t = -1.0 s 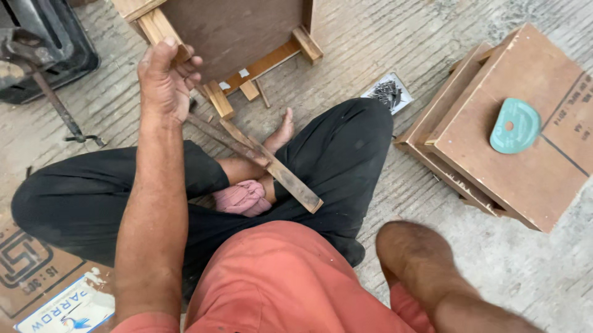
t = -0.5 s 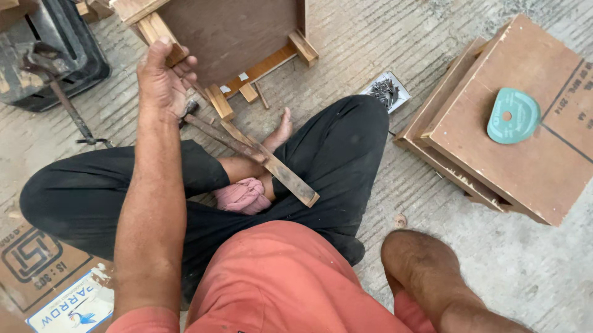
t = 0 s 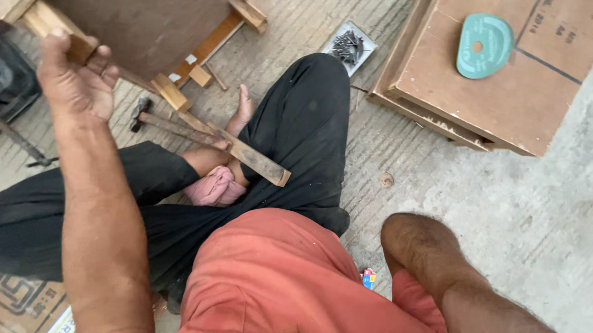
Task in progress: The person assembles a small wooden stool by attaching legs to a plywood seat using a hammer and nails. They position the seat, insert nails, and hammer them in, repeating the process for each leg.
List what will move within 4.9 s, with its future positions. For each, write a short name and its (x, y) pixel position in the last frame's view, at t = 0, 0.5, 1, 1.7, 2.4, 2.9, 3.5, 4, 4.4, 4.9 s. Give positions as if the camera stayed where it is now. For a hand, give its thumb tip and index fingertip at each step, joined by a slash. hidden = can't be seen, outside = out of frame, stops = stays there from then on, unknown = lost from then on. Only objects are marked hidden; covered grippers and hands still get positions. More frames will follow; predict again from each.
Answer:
small wooden stool with plywood seat: (144, 32) (138, 13) outside outside (132, 14) (129, 18) (117, 8) outside outside outside
left hand: (56, 38)/(78, 46) (57, 46)/(77, 47) (60, 47)/(80, 47) (61, 45)/(76, 40) (59, 35)/(73, 36) (63, 36)/(74, 33) (65, 36)/(76, 28) (84, 43)/(90, 35) (70, 43)/(75, 33) (53, 33)/(70, 32)

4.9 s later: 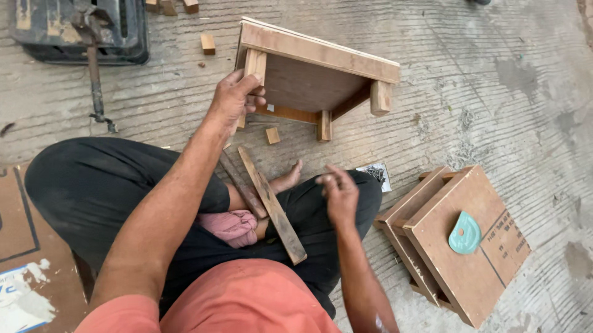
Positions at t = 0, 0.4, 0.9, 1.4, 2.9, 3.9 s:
long weathered wooden strip: (272, 205) (272, 205) (272, 205) (297, 157) (274, 102) (274, 102)
left hand: (258, 77)/(260, 79) (255, 81)/(257, 84) (272, 231)/(295, 224) (299, 174)/(294, 146) (244, 107)/(237, 96) (299, 110)/(294, 93)
right hand: (327, 175)/(327, 165) (355, 75)/(356, 62) (324, 66)/(328, 48) (320, 73)/(327, 45) (320, 80)/(328, 49) (311, 80)/(328, 49)

